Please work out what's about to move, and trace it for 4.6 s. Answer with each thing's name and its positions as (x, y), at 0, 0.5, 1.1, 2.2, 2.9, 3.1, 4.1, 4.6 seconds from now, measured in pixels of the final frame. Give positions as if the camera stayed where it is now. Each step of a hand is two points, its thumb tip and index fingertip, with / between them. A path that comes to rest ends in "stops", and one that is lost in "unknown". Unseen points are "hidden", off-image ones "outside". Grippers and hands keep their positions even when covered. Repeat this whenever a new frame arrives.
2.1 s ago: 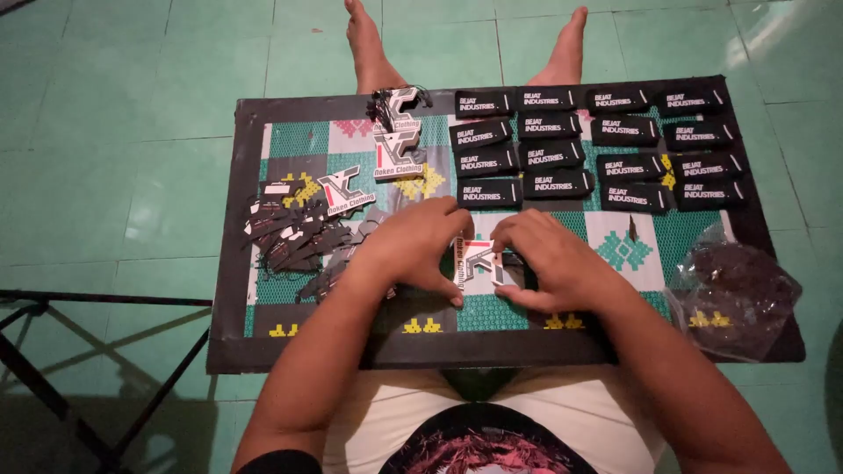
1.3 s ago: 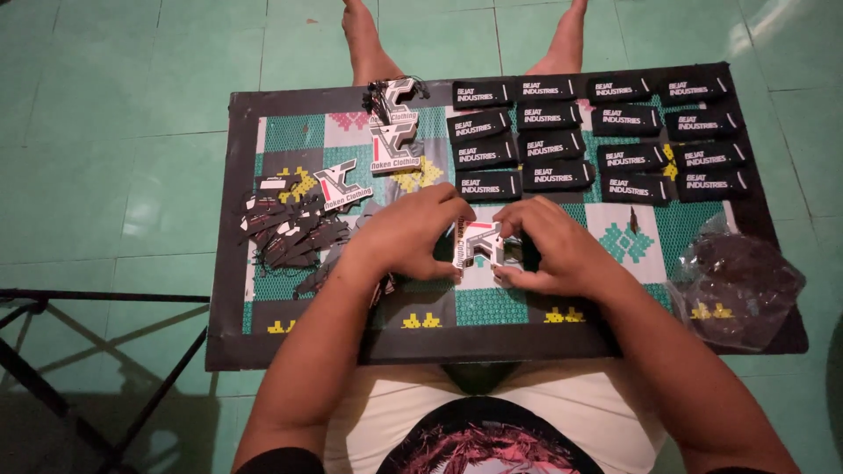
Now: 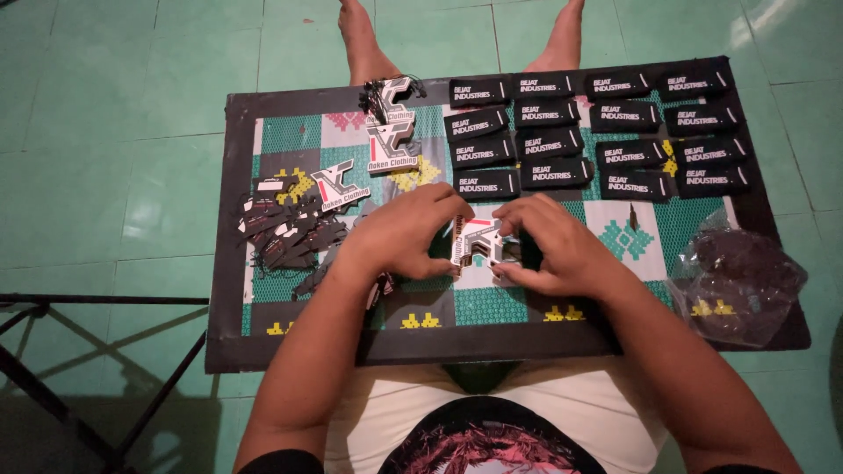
left hand: (457, 275)/(464, 218) (457, 271)/(464, 213) (456, 269)/(465, 214) (451, 271)/(463, 212) (456, 271)/(462, 212) (458, 268)/(464, 209) (457, 265)/(463, 207) (454, 268)/(465, 202)

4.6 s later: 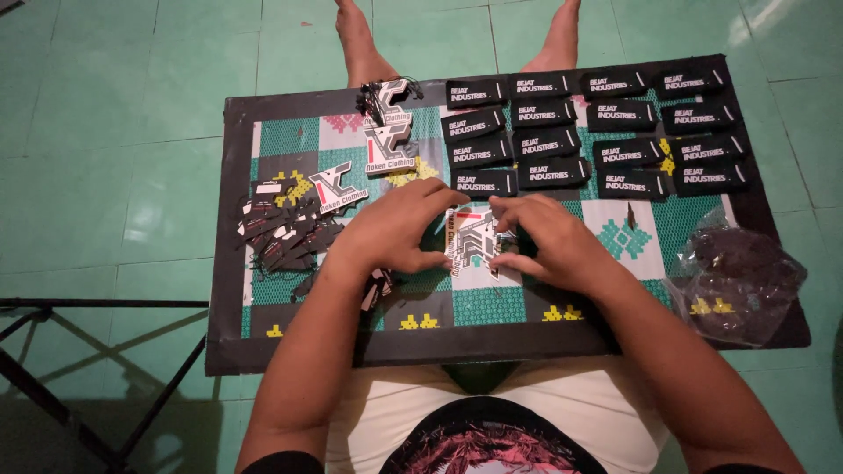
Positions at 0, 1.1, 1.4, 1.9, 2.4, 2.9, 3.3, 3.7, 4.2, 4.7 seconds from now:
stack of white logo clothing tags with black strings: (472, 240) (474, 253) (478, 261) (478, 258) (480, 259) (475, 266) stops
single white logo clothing tag: (339, 190) (339, 190) (339, 190) (339, 190) (339, 190) (339, 190) (342, 192) (339, 197) (341, 192) (441, 210)
left hand: (451, 269)/(462, 202) (445, 285)/(465, 218) (450, 289)/(469, 225) (459, 295)/(470, 232) (458, 294)/(467, 234) (442, 255)/(437, 200) (346, 222)/(338, 179) (344, 216)/(343, 195) (334, 200)/(342, 193) (438, 198)/(450, 205)
right hand: (489, 261)/(502, 230) (509, 278)/(508, 236) (501, 274)/(501, 238) (515, 265)/(520, 249) (525, 260)/(532, 248) (517, 255)/(527, 242) (515, 255)/(521, 246) (515, 252)/(520, 243) (513, 250)/(520, 243) (511, 247)/(503, 218)

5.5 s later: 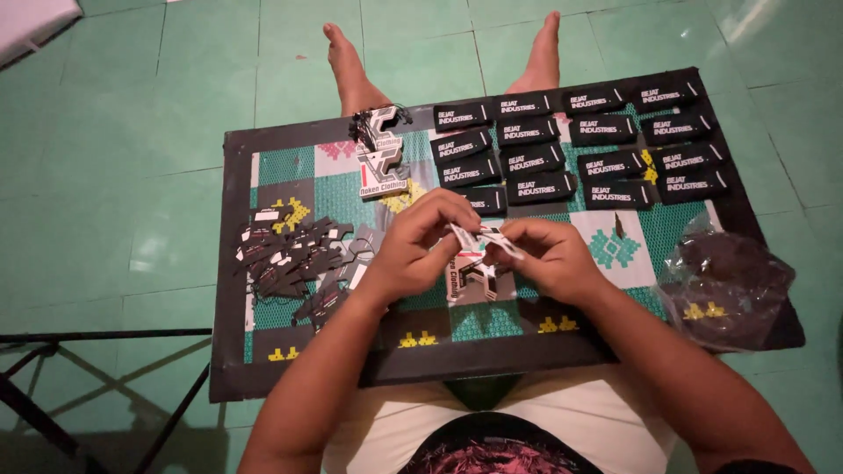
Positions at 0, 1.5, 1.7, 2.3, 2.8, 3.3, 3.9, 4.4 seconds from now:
single white logo clothing tag: (479, 240) (482, 244) (482, 246) (496, 242) (499, 248) (479, 235) (464, 229) (477, 253)
left hand: (462, 233)/(474, 228) (462, 237)/(472, 230) (457, 257)/(473, 230) (476, 255)/(483, 231) (476, 254)/(484, 235) (457, 238)/(467, 221) (444, 230)/(454, 216) (454, 235)/(472, 234)
right hand: (492, 259)/(495, 259) (510, 229)/(502, 226) (506, 235)/(506, 222) (501, 246)/(521, 212) (503, 242)/(508, 217) (503, 229)/(506, 216) (510, 228)/(508, 219) (476, 268)/(471, 246)

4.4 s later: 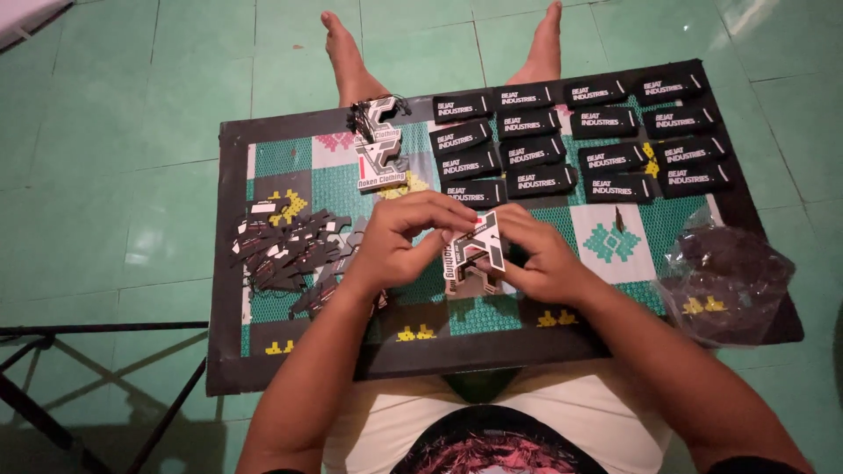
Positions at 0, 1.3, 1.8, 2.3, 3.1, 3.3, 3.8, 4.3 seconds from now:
stack of white logo clothing tags with black strings: (470, 279) (470, 279) (467, 269) (466, 270) (466, 274) (467, 273) (467, 271) (464, 252)
single white logo clothing tag: (476, 246) (466, 262) (468, 267) hidden hidden hidden hidden hidden
left hand: (452, 228)/(471, 226) (446, 245)/(465, 242) (463, 275)/(471, 241) (452, 316)/(464, 238) (452, 311)/(459, 251) (452, 311)/(458, 250) (449, 304)/(462, 251) (450, 273)/(477, 224)
right hand: (474, 261)/(469, 239) (523, 244)/(531, 254) (528, 259)/(537, 262) (487, 302)/(488, 241) (485, 297)/(490, 262) (485, 296)/(493, 264) (488, 295)/(497, 264) (495, 263)/(503, 247)

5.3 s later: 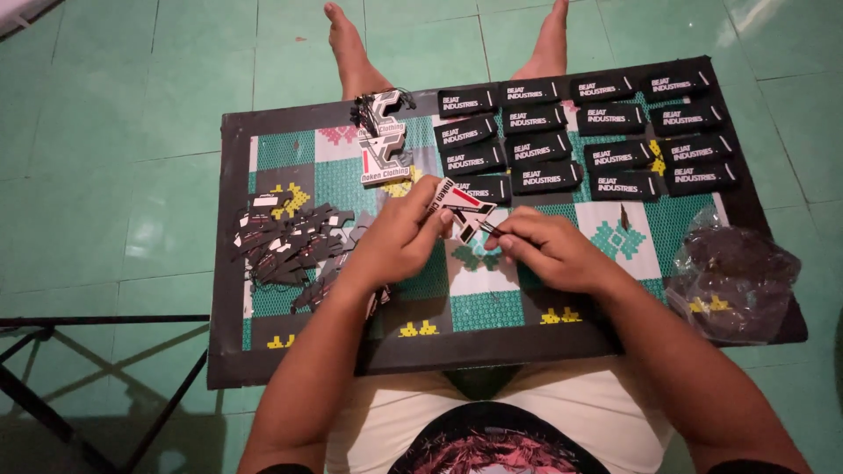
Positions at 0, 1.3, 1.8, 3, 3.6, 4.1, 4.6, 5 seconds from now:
stack of white logo clothing tags with black strings: (462, 212) (454, 211) (469, 218) (479, 241) (482, 219) (481, 227) stops
left hand: (446, 215)/(454, 204) (435, 210)/(450, 203) (450, 213)/(461, 205) (471, 239)/(475, 231) (470, 228)/(472, 211) (463, 233)/(473, 208) (462, 229)/(461, 217) (464, 235)/(469, 221)
right hand: (502, 238)/(495, 251) (505, 241)/(506, 272) (516, 254)/(506, 277) (493, 262)/(492, 246) (474, 251)/(502, 196) (479, 254)/(501, 206) (480, 250)/(497, 201) (491, 234)/(493, 227)

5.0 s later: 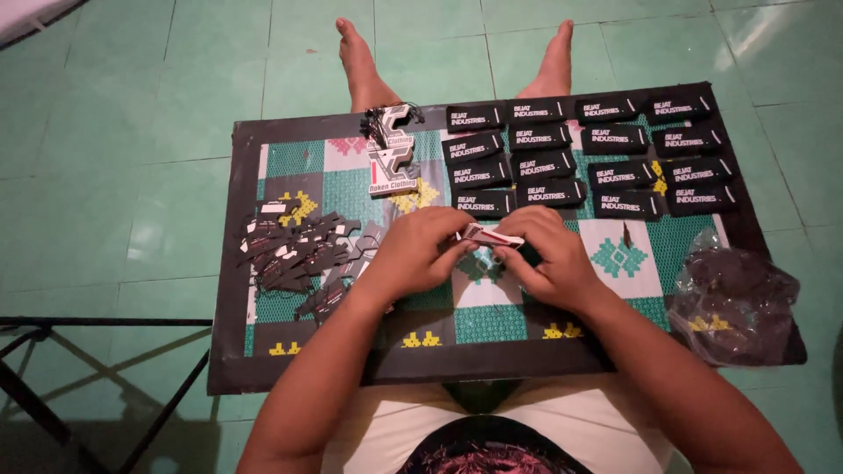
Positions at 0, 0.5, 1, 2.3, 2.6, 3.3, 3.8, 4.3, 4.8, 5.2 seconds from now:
stack of white logo clothing tags with black strings: (489, 238) (487, 242) (486, 242) (492, 243) (498, 244) (483, 242) (485, 243) (486, 248) (486, 261) (474, 247)
left hand: (470, 247)/(475, 233) (463, 256)/(472, 243) (462, 255)/(463, 249) (483, 250)/(484, 234) (479, 242)/(478, 249) (463, 257)/(461, 234) (464, 257)/(461, 241) (462, 257)/(463, 239) (476, 262)/(462, 260) (456, 242)/(441, 248)

